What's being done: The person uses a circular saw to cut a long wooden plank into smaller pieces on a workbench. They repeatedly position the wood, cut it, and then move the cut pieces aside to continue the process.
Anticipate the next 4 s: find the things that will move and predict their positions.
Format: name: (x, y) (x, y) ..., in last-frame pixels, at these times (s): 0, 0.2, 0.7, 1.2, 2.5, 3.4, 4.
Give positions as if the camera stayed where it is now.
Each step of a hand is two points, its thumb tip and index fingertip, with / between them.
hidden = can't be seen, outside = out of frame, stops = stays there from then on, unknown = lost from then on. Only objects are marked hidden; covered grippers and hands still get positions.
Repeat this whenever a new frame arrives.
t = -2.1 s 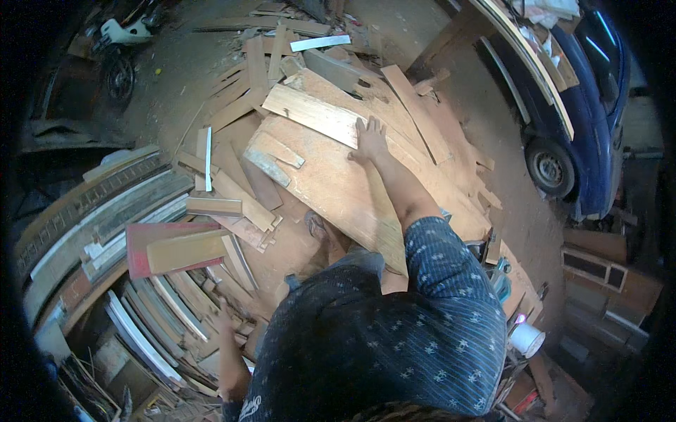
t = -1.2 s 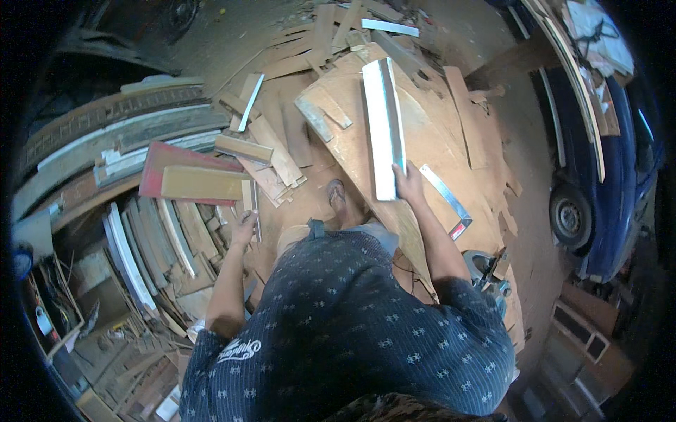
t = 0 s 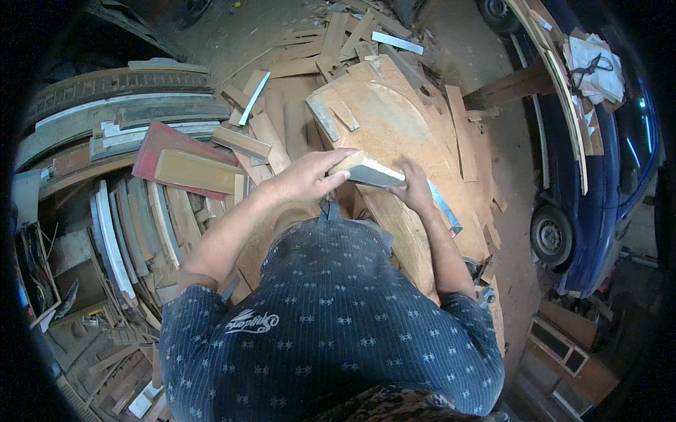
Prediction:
light wooden plank with a dark and teal edge stripe: (370, 171) (364, 167) (355, 143) (365, 170) (403, 220) (370, 190) (380, 158)
left hand: (345, 174)/(352, 150) (309, 138)/(302, 116) (262, 252)/(258, 251) (260, 211)/(262, 216) (349, 124)/(335, 109) (302, 201)/(297, 196) (296, 217)/(294, 218)
right hand: (390, 180)/(403, 167) (388, 194)/(396, 189) (370, 170)/(378, 167) (434, 258)/(437, 259) (407, 265)/(416, 267) (398, 235)/(401, 222) (409, 198)/(412, 185)

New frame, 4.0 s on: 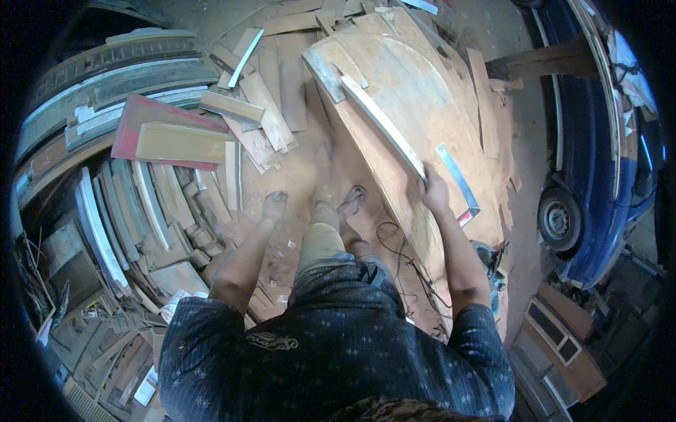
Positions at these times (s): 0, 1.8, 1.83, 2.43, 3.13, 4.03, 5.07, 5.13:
teal circular saw: (488, 264) (456, 260) (453, 258) (425, 228) (419, 218) (408, 205) (403, 212) (403, 212)
left hand: (284, 195)/(282, 195) (448, 222)/(438, 228) (447, 223)/(436, 228) (408, 206)/(400, 173) (401, 197)/(405, 169) (388, 177)/(385, 178) (382, 181)/(377, 183) (381, 181)/(376, 183)
right hand: (418, 176)/(422, 162) (466, 298)/(472, 283) (461, 295)/(468, 280) (432, 265)/(438, 253) (423, 258)/(428, 244) (416, 243)/(422, 232) (409, 250)/(413, 237) (408, 250)/(412, 237)

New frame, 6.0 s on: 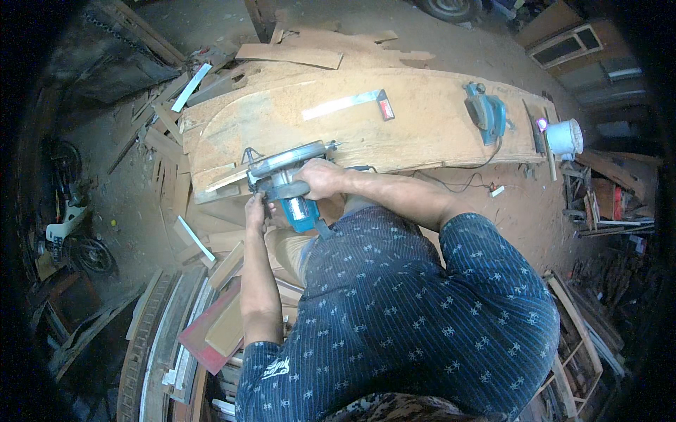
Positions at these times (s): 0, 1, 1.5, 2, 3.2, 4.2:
teal circular saw: (289, 183) (292, 187) (290, 189) (288, 191) (275, 195) (305, 171)
left hand: (262, 192)/(266, 195) (265, 193)/(269, 197) (261, 197)/(265, 201) (259, 198)/(261, 202) (247, 204)/(250, 208) (263, 194)/(263, 192)
right hand: (308, 194)/(303, 186) (310, 198)/(303, 188) (306, 202)/(302, 192) (304, 205)/(297, 194) (289, 206)/(285, 197) (336, 186)/(320, 167)

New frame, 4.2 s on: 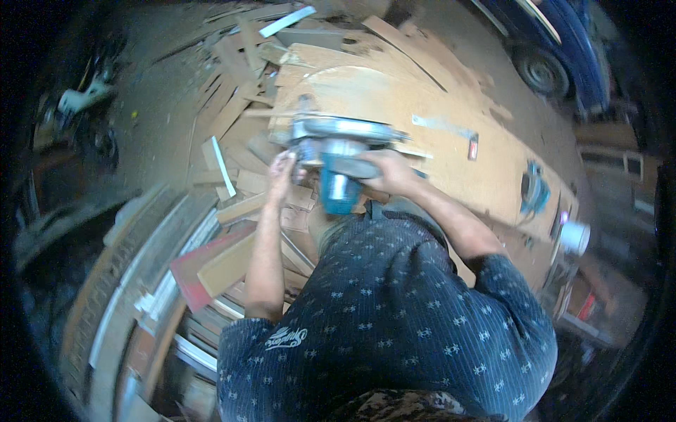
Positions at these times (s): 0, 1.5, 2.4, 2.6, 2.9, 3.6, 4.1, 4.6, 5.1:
light wooden plank with a dark and teal edge stripe: (410, 154) (368, 141) (364, 135) (363, 144) (354, 135) (364, 139) stops
teal circular saw: (341, 156) (517, 162) (517, 162) (517, 162) (517, 162) (512, 160) (535, 179) (500, 201) (479, 196)
left hand: (293, 156)/(294, 153) (382, 144)/(381, 133) (338, 185)/(318, 184) (339, 263)/(337, 268) (349, 294)/(352, 298) (328, 245)/(324, 246) (356, 185)/(349, 181) (442, 173)/(437, 182) (432, 176)/(421, 179)
right hand: (364, 181)/(356, 157) (476, 178)/(481, 175) (414, 154)/(413, 145) (414, 154)/(411, 146) (402, 152)/(399, 144) (481, 177)/(481, 176) (528, 175)/(532, 167) (490, 217)/(488, 200) (476, 205)/(475, 195)

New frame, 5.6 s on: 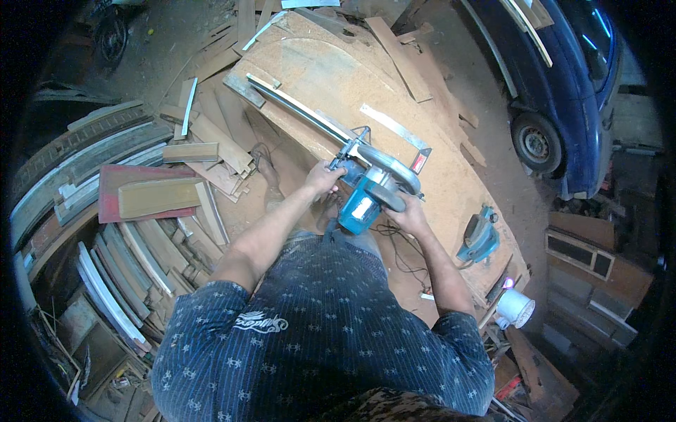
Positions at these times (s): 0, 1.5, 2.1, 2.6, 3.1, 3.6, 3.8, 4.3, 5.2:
light wooden plank with a dark and teal edge stripe: (300, 109) (300, 109) (300, 109) (300, 109) (300, 109) (300, 109) (300, 109) (241, 121) (228, 137)
teal circular saw: (373, 185) (281, 118) (249, 101) (237, 94) (220, 81) (273, 86) (394, 151) (411, 221) (416, 217)
left hand: (346, 170)/(336, 171) (270, 120)/(267, 126) (247, 104)/(246, 111) (238, 99)/(240, 105) (216, 86)/(216, 93) (176, 79)/(178, 69) (241, 109)/(239, 106) (290, 132)/(287, 141) (261, 132)/(268, 144)
right hand: (386, 209)/(388, 198) (294, 146)/(300, 132) (264, 126)/(270, 113) (250, 117)/(259, 105) (219, 104)/(229, 91) (319, 112)/(338, 99) (437, 161)/(430, 154) (390, 211)/(395, 206) (280, 173)/(291, 146)

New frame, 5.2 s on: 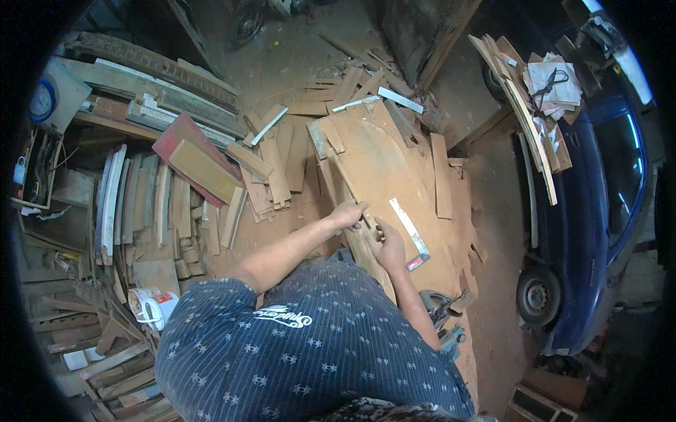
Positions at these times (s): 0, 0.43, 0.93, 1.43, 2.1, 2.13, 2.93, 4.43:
light wooden plank with a dark and teal edge stripe: (351, 194) (301, 201) (228, 149) (117, 177) (86, 165) (87, 165) (169, 156) (260, 105)
left hand: (366, 202)/(362, 212) (339, 211)/(341, 220) (296, 192)/(291, 185) (194, 137)/(195, 131) (200, 155)/(184, 144) (200, 155)/(184, 143) (204, 135)/(215, 130) (145, 207)/(166, 216)
right hand: (369, 238)/(383, 224) (342, 228)/(338, 234) (306, 184)/(307, 186) (264, 200)/(270, 187) (303, 196)/(308, 191) (304, 196)/(308, 191) (288, 184)/(284, 193) (364, 276)/(361, 281)

